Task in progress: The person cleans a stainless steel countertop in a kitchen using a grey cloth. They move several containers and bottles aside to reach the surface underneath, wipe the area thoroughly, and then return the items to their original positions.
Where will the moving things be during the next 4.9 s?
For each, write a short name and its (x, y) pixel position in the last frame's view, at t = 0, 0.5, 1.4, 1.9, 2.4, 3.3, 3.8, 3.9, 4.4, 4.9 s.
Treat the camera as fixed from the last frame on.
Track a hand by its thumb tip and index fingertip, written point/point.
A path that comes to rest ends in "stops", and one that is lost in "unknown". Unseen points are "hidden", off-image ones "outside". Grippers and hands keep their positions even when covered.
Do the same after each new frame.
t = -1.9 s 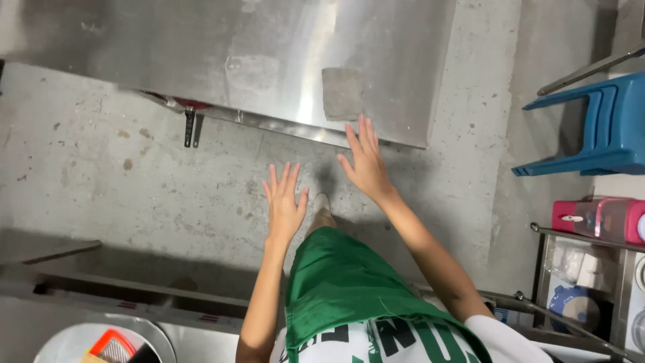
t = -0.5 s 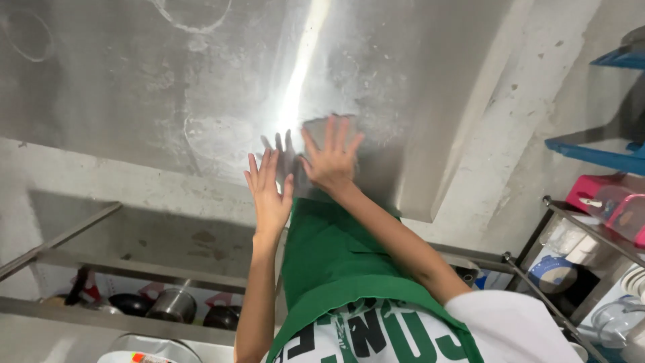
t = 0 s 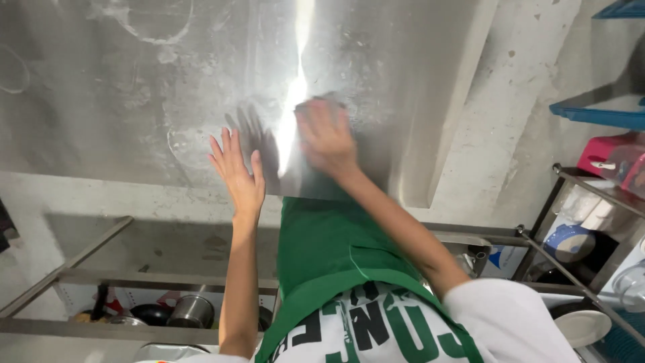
grey cloth: (322, 119) (393, 78) (425, 82) (256, 20) (416, 24) (246, 4) outside outside outside outside
left hand: (258, 151)/(238, 130) (258, 131)/(237, 106) (254, 120)/(233, 93) (240, 141)/(218, 116) (263, 127)/(245, 100) (245, 127)/(222, 104) (262, 103)/(242, 75) (258, 104)/(238, 76) (239, 34)/outside outside
right hand: (304, 135)/(298, 113) (367, 77)/(399, 51) (421, 86)/(448, 58) (240, 43)/(247, 0) (402, 34)/outside (233, 43)/outside outside outside outside outside

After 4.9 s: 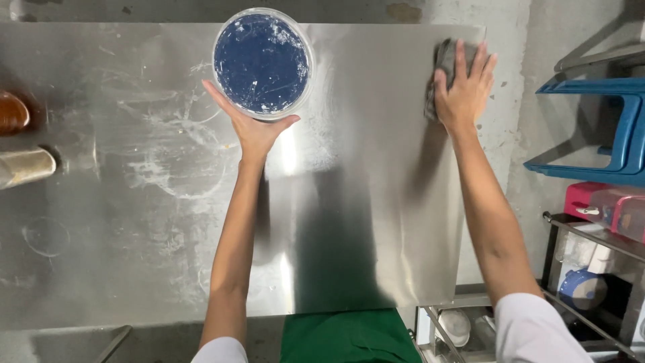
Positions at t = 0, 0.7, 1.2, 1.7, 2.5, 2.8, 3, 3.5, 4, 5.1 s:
grey cloth: (453, 76) (345, 61) (445, 84) (442, 123) (250, 200) (364, 182) (440, 203) (277, 131) (417, 202) (429, 266)
white plastic tub with blue lid: (262, 64) (268, 63) (389, 71) (424, 91) (424, 91) (424, 91) (424, 91) (424, 91) hidden hidden
left hand: (301, 115)/(206, 88) (295, 112)/(237, 69) (395, 125)/(361, 50) (394, 129)/(352, 73) (277, 293)/(238, 285) (248, 302)/(213, 287) (241, 305)/(209, 287) (225, 318)/(192, 301) (236, 317)/(205, 299) (245, 355)/(219, 338)
right hand: (440, 72)/(459, 42) (302, 55)/(308, 41) (407, 70)/(428, 68) (429, 100)/(455, 71) (234, 213)/(224, 188) (352, 183)/(360, 161) (443, 195)/(462, 182) (250, 127)/(269, 105) (413, 201)/(426, 179) (420, 259)/(435, 244)

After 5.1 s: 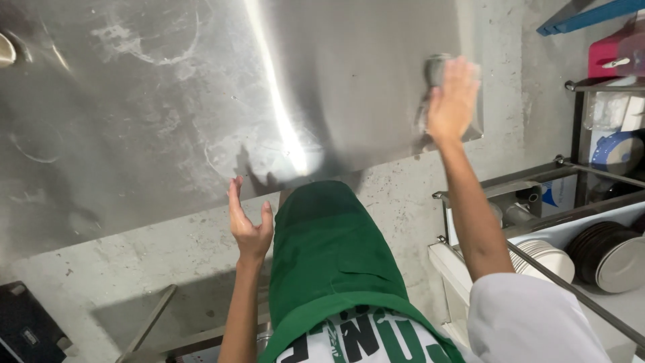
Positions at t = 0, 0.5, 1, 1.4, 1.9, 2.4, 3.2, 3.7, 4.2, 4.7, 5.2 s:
grey cloth: (447, 91) (339, 131) (265, 150) (358, 128) (136, 180) (211, 151) (96, 158) (257, 99) (203, 109) (251, 164) (237, 167)
left hand: (265, 198)/(232, 180) (267, 224)/(233, 209) (245, 225)/(212, 212) (192, 229)/(156, 217) (108, 243)/(68, 237) (114, 238)/(74, 225) (114, 261)/(67, 257) (122, 225)/(79, 215) (115, 229)/(70, 221) (109, 227)/(66, 217) (120, 225)/(80, 211)
right hand: (436, 87)/(449, 60) (320, 136)/(328, 110) (256, 157)/(244, 138) (337, 141)/(355, 104) (124, 201)/(110, 170) (200, 159)/(200, 131) (84, 176)/(61, 146) (246, 106)/(239, 77) (198, 116)/(185, 87) (250, 172)/(232, 165) (233, 165)/(223, 153)

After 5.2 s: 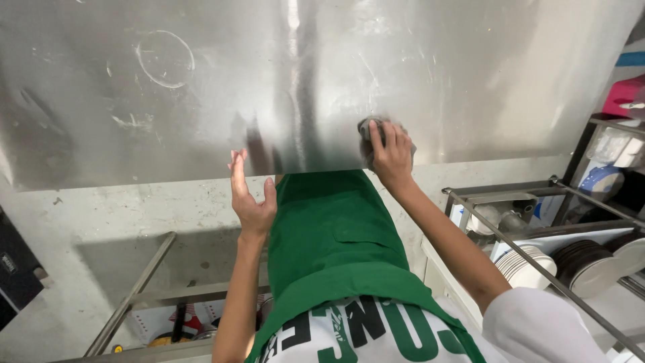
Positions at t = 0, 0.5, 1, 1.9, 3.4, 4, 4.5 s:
grey cloth: (381, 139) (381, 129) (380, 108) (389, 148) (455, 110) stops
left hand: (269, 175)/(240, 154) (268, 181)/(238, 162) (281, 178)/(258, 158) (326, 153)/(328, 147) (382, 107)/(384, 103) (382, 99)/(381, 110) (380, 103)/(379, 114)
right hand: (379, 137)/(368, 122) (377, 120)/(369, 102) (373, 99)/(370, 83) (389, 151)/(380, 135) (451, 118)/(458, 94) stops

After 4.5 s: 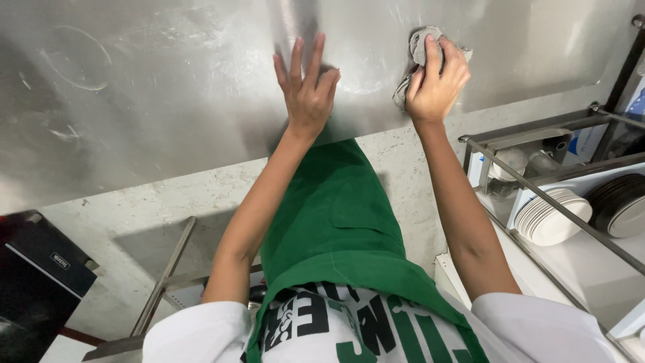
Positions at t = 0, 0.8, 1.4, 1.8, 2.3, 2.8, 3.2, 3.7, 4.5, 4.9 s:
grey cloth: (428, 58) (429, 58) (428, 58) (428, 58) (428, 58) (428, 59) (429, 59) (430, 60) (430, 60) (308, 106)
left hand: (335, 66)/(336, 79) (329, 49)/(339, 60) (319, 62)/(319, 74) (330, 48)/(332, 69) (328, 54)/(328, 67) (325, 58)/(325, 73) (317, 60)/(321, 79) (319, 52)/(323, 65) (321, 104)/(323, 106) (271, 128)/(273, 127)
right hand: (422, 69)/(428, 38) (423, 69)/(429, 38) (421, 69)/(428, 37) (421, 69)/(428, 38) (421, 68)/(428, 37) (422, 69)/(427, 38) (422, 69)/(429, 39) (422, 70)/(428, 38) (416, 62)/(430, 33) (299, 106)/(288, 89)

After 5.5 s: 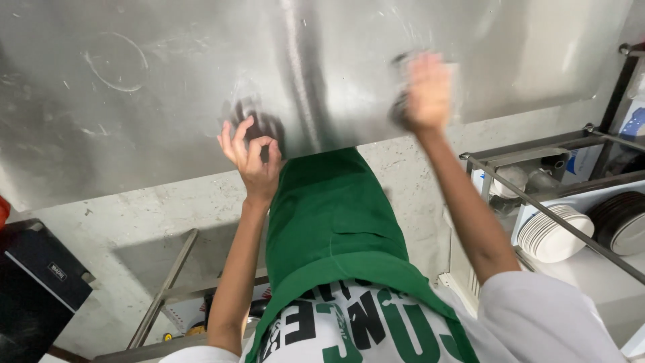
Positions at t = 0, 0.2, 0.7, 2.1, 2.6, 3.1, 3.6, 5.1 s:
grey cloth: (423, 87) (478, 62) (222, 100) (214, 0) outside outside outside outside
left hand: (278, 141)/(274, 143) (272, 144)/(268, 147) (240, 161)/(236, 165) (240, 118)/(240, 104) (275, 91)/(277, 80) (270, 113)/(273, 100) (222, 104)/(227, 91) outside
right hand: (410, 90)/(409, 60) (475, 52)/(497, 29) (211, 110)/(186, 85) (200, 23)/outside outside outside outside outside

